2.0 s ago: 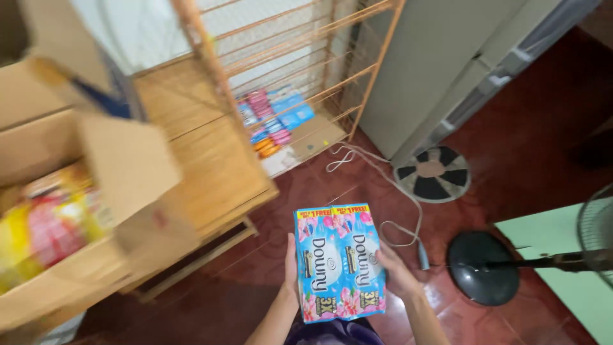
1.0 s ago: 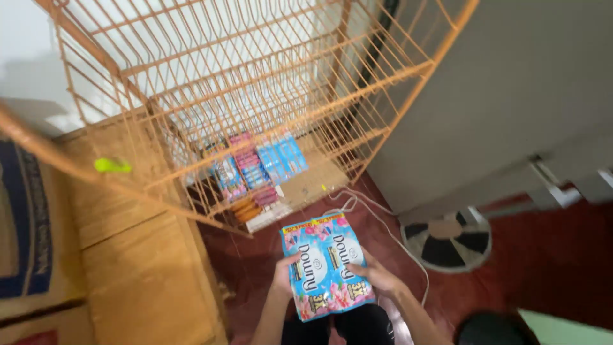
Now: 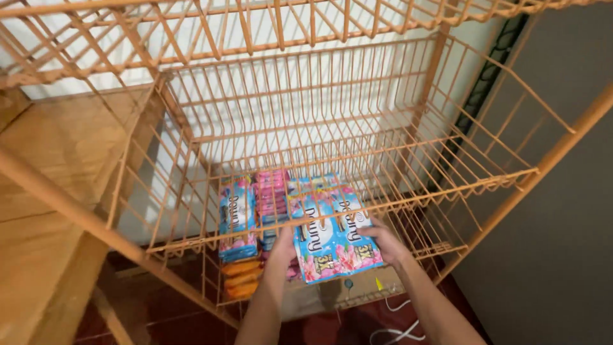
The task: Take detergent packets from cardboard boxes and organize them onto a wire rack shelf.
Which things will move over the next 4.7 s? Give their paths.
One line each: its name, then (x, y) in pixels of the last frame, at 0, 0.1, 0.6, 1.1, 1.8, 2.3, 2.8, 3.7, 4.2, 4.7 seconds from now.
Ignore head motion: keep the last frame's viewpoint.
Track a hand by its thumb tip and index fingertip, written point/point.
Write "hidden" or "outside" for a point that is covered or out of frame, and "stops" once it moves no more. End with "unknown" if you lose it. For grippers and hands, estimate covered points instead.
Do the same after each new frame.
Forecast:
blue Downy twin sachet stack: (334, 235) (330, 235) (329, 215) (330, 209) (327, 211) (324, 210) (324, 207) (318, 220) stops
left hand: (304, 217)/(311, 218) (304, 212)/(309, 212) (316, 213)/(297, 196) (332, 246)/(325, 213) (337, 250)/(314, 212) (336, 250)/(316, 214) (332, 249)/(315, 217) (335, 264)/(315, 221) unknown
right hand: (357, 232)/(351, 220) (356, 229)/(349, 222) (350, 210)/(353, 194) (351, 206)/(353, 193) (330, 211)/(339, 184) (318, 219)/(320, 195) (309, 230)/(303, 217) (337, 234)/(336, 221) unknown

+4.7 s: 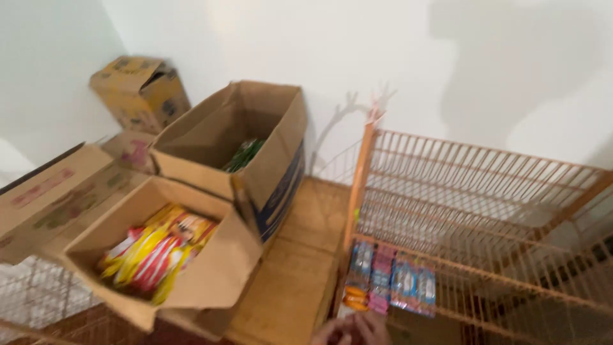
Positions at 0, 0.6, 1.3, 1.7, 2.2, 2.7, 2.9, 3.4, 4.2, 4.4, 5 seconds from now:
yellow Surf sachet bundle: (135, 260) (135, 260) (135, 260) (125, 261) (118, 262) (120, 228) (123, 222) (118, 207) (132, 192) (121, 196) (116, 194)

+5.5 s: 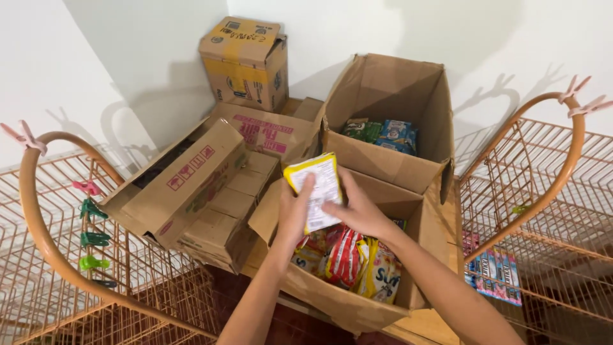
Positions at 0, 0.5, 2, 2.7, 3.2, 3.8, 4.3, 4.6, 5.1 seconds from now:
yellow Surf sachet bundle: (315, 192) (330, 194) (362, 206) (350, 201) (356, 198) (400, 208) (585, 271) outside (548, 343)
left hand: (309, 176)/(305, 170) (305, 167)/(335, 162) (358, 186)/(357, 178) (351, 187)/(339, 165) (352, 183)/(332, 158) (415, 204)/(408, 193) (594, 260)/(565, 242) outside/(604, 270) (543, 331)/(536, 325)
right hand: (322, 207)/(330, 165) (334, 247)/(348, 157) (390, 160)/(375, 178) (386, 164)/(355, 165) (374, 165)/(343, 174) (431, 182)/(414, 186) outside/(579, 235) outside outside/(552, 341)

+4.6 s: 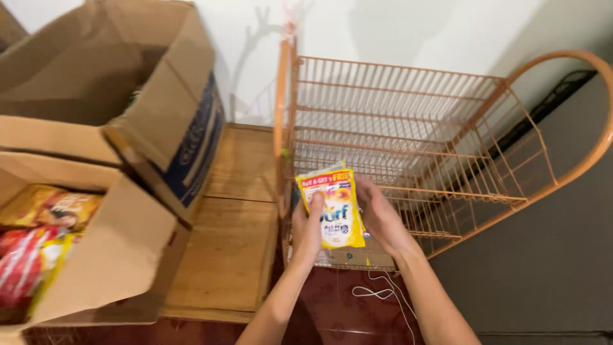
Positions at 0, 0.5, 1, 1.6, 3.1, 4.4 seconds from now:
yellow Surf sachet bundle: (331, 207) (344, 264) (338, 267) (357, 243) (357, 251) (347, 255)
left hand: (317, 196)/(323, 192) (338, 255)/(338, 251) (329, 264)/(328, 256) (351, 250)/(343, 233) (352, 249)/(350, 241) (353, 250)/(347, 235)
right hand: (377, 196)/(349, 179) (364, 288)/(351, 260) (348, 282)/(349, 259) (368, 248)/(371, 234) (365, 244)/(372, 237) (355, 244)/(362, 230)

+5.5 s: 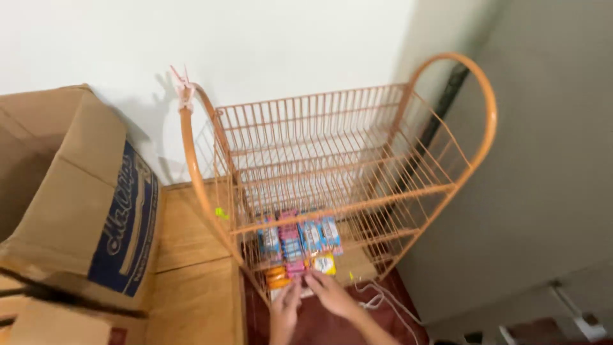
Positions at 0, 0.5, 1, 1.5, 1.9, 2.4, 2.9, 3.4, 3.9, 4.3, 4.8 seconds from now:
red Surf sachet bundle: hidden outside outside outside outside outside outside outside outside outside (375, 302)
left hand: (298, 290)/(298, 282) outside/(108, 341) outside outside outside outside outside outside outside (326, 331)/(340, 329) (342, 275)/(353, 279)
right hand: (310, 281)/(305, 279) (159, 306)/(155, 296) outside outside outside outside outside outside outside (412, 333)/(382, 337) (398, 277)/(389, 277)

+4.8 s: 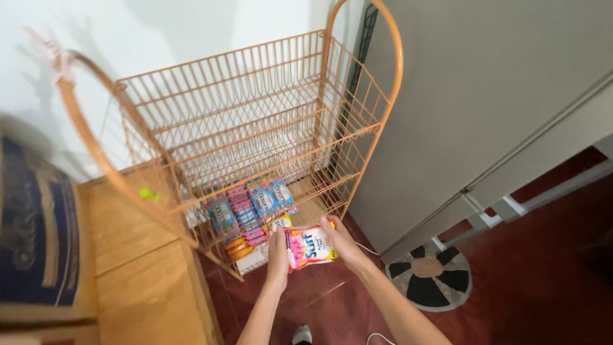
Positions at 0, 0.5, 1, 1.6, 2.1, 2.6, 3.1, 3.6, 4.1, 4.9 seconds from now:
red Surf sachet bundle: (310, 245) (323, 231) (314, 219) (311, 214) (307, 212) (307, 211) (307, 213) (308, 216) (308, 217) (308, 211)
left hand: (277, 231)/(289, 232) (313, 222)/(311, 224) (298, 219)/(300, 219) (300, 223)/(296, 215) (296, 211)/(292, 206) (300, 214)/(291, 205) (300, 215)/(293, 205) (305, 215)/(293, 204) (307, 215)/(294, 204) (307, 211)/(294, 202)
right hand: (325, 218)/(320, 221) (331, 210)/(331, 214) (320, 211)/(318, 208) (315, 200)/(314, 197) (310, 197)/(314, 188) (307, 195)/(310, 188) (307, 201)/(309, 190) (306, 208)/(307, 196) (308, 208)/(310, 203) (308, 202)/(309, 198)

